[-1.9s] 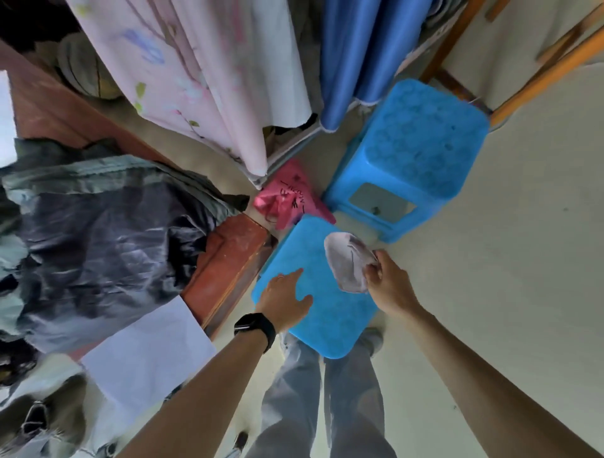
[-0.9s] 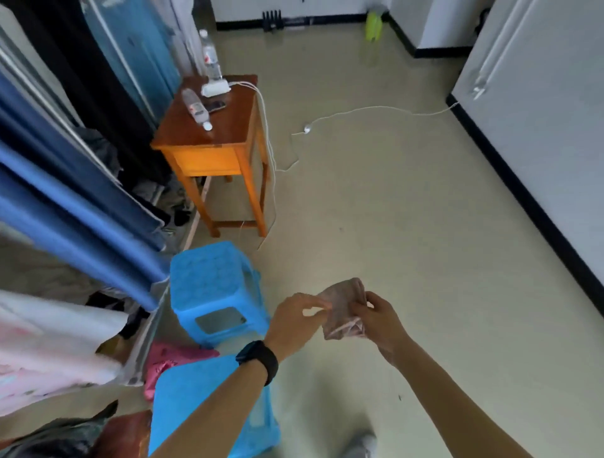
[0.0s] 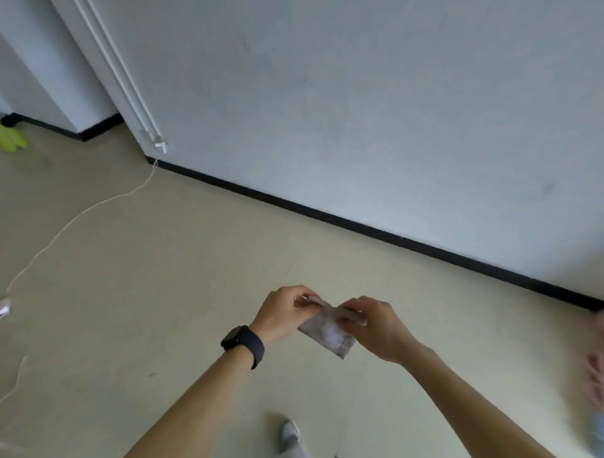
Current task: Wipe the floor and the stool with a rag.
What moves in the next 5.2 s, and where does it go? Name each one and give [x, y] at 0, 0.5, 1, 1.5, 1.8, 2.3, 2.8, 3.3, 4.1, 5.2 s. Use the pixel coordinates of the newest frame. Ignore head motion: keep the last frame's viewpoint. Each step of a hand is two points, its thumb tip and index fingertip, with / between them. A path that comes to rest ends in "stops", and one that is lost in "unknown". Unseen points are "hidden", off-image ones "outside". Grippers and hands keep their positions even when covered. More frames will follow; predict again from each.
gray rag: [330, 328] [427, 285] [449, 268] [412, 297] [425, 303] [412, 315] [414, 308] [430, 302] [457, 282] [424, 278]
left hand: [319, 307]/[324, 305] [407, 259]/[412, 258] [422, 237]/[423, 238] [397, 274]/[400, 277] [395, 288]/[402, 287] [396, 296]/[405, 291] [401, 284]/[409, 278] [403, 276]/[410, 268] stops
right hand: [345, 321]/[336, 316] [436, 278]/[432, 283] [458, 270]/[455, 275] [418, 298]/[414, 302] [424, 309]/[424, 308] [408, 311]/[419, 312] [409, 303]/[420, 304] [426, 298]/[437, 300] [454, 278]/[465, 281] [420, 277]/[427, 273]

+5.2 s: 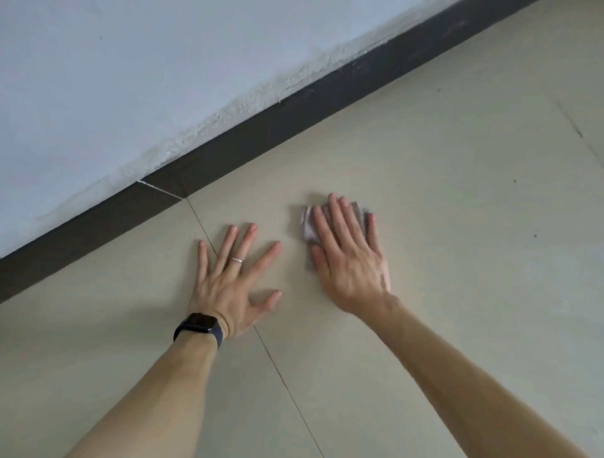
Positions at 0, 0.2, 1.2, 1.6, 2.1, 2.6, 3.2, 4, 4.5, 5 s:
gray rag: [333, 232] [363, 278] outside [276, 433] [209, 316] [239, 319] [277, 204] [166, 239] [167, 256] [191, 347]
left hand: [276, 290]/[273, 241] [277, 289]/[273, 241] [304, 382]/[308, 331] [158, 353]/[155, 303] [134, 338]/[114, 286] [129, 336]/[114, 287] stops
right hand: [321, 243]/[325, 207] [355, 290]/[352, 252] outside/[405, 434] [268, 450]/[276, 404] [193, 322]/[206, 286] [225, 324]/[243, 289] [259, 205]/[289, 182] [150, 254]/[157, 214] [154, 278]/[158, 239] [184, 366]/[181, 327]

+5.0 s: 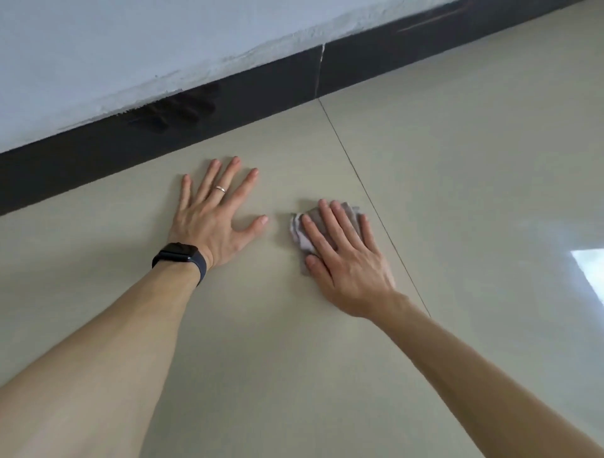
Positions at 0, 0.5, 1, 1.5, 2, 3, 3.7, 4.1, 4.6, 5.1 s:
gray rag: [322, 235] [374, 332] [402, 444] [409, 373] [380, 299] [278, 163] [265, 180] [250, 241] [289, 333] [305, 432]
left hand: [261, 216]/[252, 168] [267, 231]/[266, 195] [296, 385]/[309, 338] [202, 389]/[226, 347] [113, 273]/[116, 225] [114, 268]/[118, 224] [114, 268]/[110, 217] [108, 265]/[108, 219] [108, 281]/[117, 240] [169, 436]/[174, 384]
right hand: [314, 253]/[311, 217] [360, 350]/[368, 308] [368, 435]/[409, 413] [384, 364]/[425, 353] [352, 293]/[391, 277] [259, 170]/[282, 137] [240, 188]/[274, 162] [232, 253]/[251, 217] [264, 344]/[294, 307] [285, 445]/[307, 400]

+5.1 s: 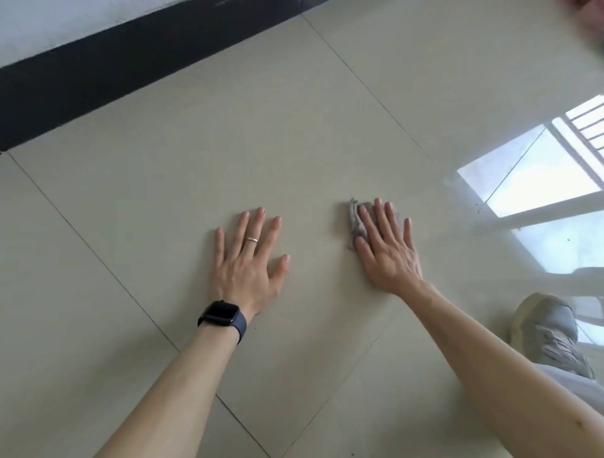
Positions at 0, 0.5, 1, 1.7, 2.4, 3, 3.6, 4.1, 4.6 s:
gray rag: [372, 223] [322, 296] [255, 346] [294, 192] [143, 178] [63, 167] [168, 206] [212, 332] [252, 398]
left hand: [280, 258]/[272, 220] [281, 260]/[273, 220] [184, 296]/[169, 259] [97, 257]/[70, 218] [72, 239]/[37, 203] [60, 239]/[13, 209] [48, 241]/[18, 208] [135, 345]/[111, 307] [135, 358]/[108, 318]
right hand: [362, 236]/[366, 206] [320, 317]/[314, 280] [259, 377]/[243, 337] [277, 204]/[293, 176] [140, 197]/[131, 162] [65, 191]/[47, 156] [168, 227]/[156, 194] [216, 354]/[204, 313] [249, 421]/[240, 377]

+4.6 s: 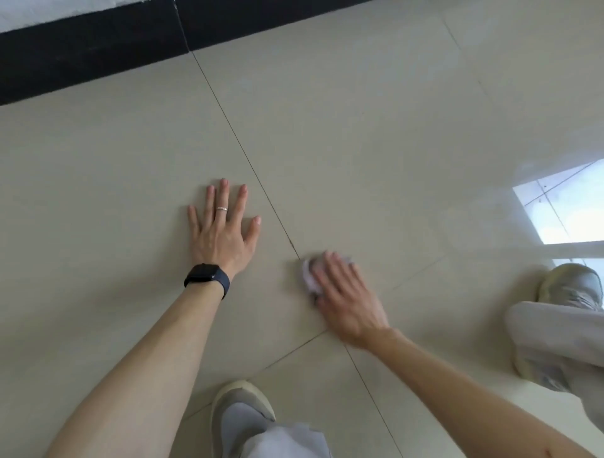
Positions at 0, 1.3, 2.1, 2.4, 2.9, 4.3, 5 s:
gray rag: [326, 277] [219, 106] [147, 102] [199, 264] [261, 315] [130, 159] [15, 120]
left hand: [252, 220]/[238, 189] [110, 179]/[74, 151] [100, 176]/[71, 148] [103, 186]/[75, 159] [183, 278]/[155, 254] outside outside
right hand: [321, 292]/[319, 260] [203, 122]/[219, 93] [144, 119]/[136, 88] [215, 281]/[185, 263] [276, 328]/[247, 312] [126, 180]/[121, 147] [4, 150]/[18, 117]

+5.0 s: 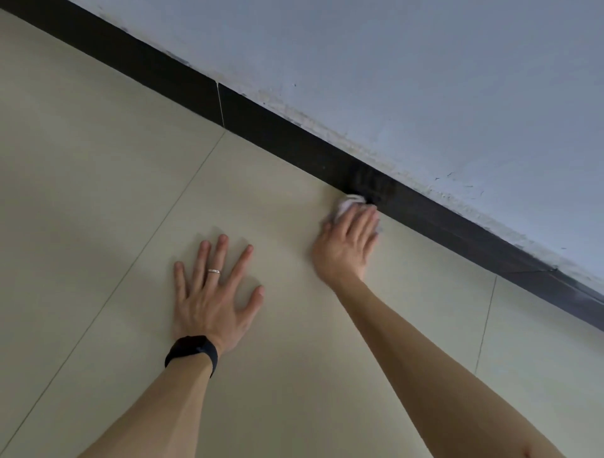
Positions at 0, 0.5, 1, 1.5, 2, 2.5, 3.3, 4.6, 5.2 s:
gray rag: [357, 216] [305, 283] [302, 305] [255, 400] [213, 392] [275, 282] [169, 201] outside outside
left hand: [258, 288]/[246, 246] [250, 284]/[244, 245] [251, 287]/[243, 248] [148, 448]/[117, 409] [136, 452]/[116, 409] [125, 330]/[102, 290] [81, 252]/[43, 219] outside outside
right hand: [331, 226]/[356, 212] [314, 302]/[301, 269] [296, 329]/[294, 290] [253, 428]/[247, 381] [209, 420]/[202, 373] [264, 298]/[270, 258] [161, 223]/[163, 184] outside/[52, 457] [1, 448]/outside

